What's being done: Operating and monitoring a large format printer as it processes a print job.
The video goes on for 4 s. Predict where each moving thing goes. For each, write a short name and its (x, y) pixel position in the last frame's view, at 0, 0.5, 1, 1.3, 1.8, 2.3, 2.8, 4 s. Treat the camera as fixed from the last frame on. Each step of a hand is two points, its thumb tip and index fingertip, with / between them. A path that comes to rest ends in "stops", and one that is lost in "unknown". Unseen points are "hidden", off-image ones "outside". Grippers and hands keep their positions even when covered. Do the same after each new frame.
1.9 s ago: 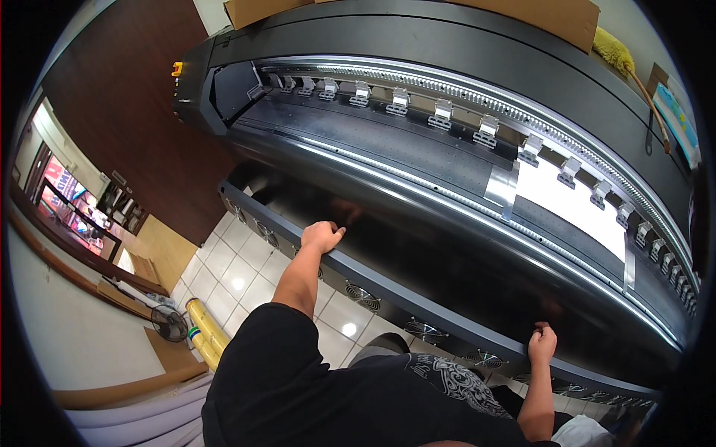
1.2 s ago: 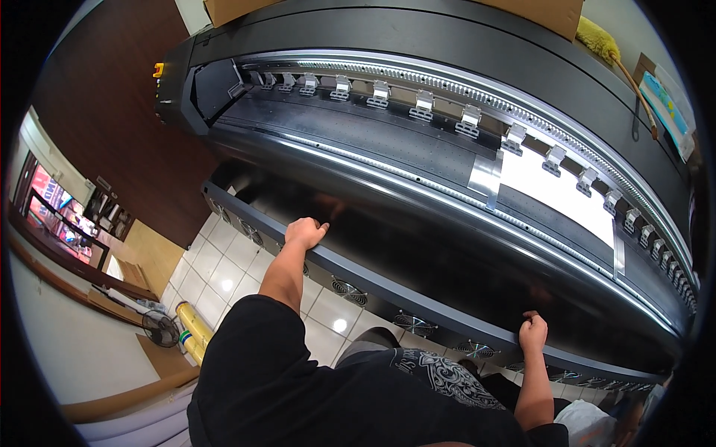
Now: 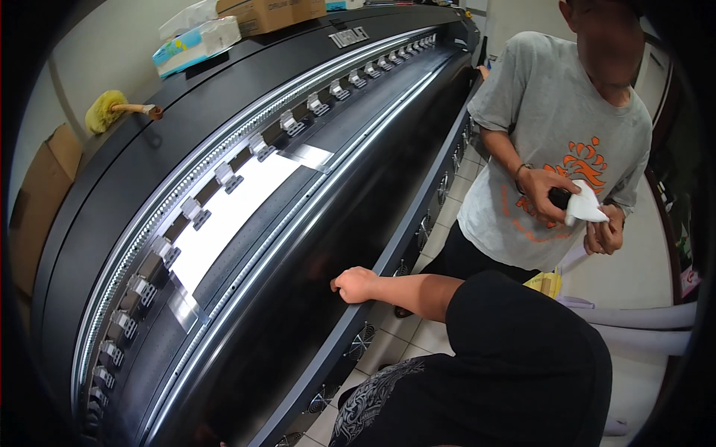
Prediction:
left hand: (223, 443)/outside (223, 445)/outside (232, 442)/(230, 443) (235, 442)/(233, 443) (233, 438)/(230, 437) (233, 438)/(231, 437) unknown

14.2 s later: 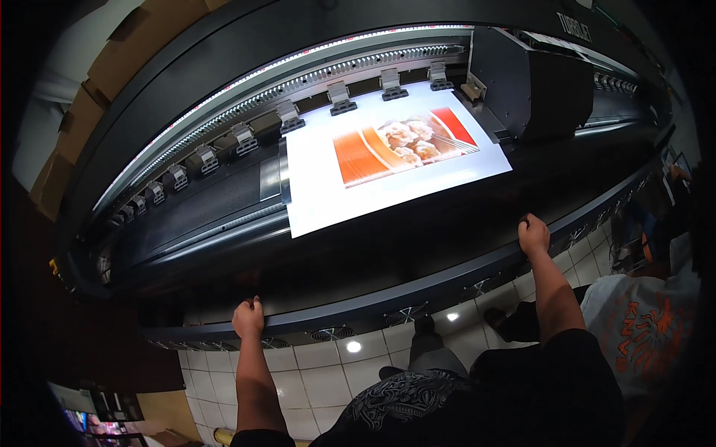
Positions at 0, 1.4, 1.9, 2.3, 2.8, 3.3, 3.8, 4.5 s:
left hand: (256, 297)/(254, 304) (256, 296)/(254, 305) (351, 327)/(355, 342) outside (249, 296)/(256, 306) (227, 314)/(209, 317) (226, 315)/(219, 320) (226, 312)/(215, 321)

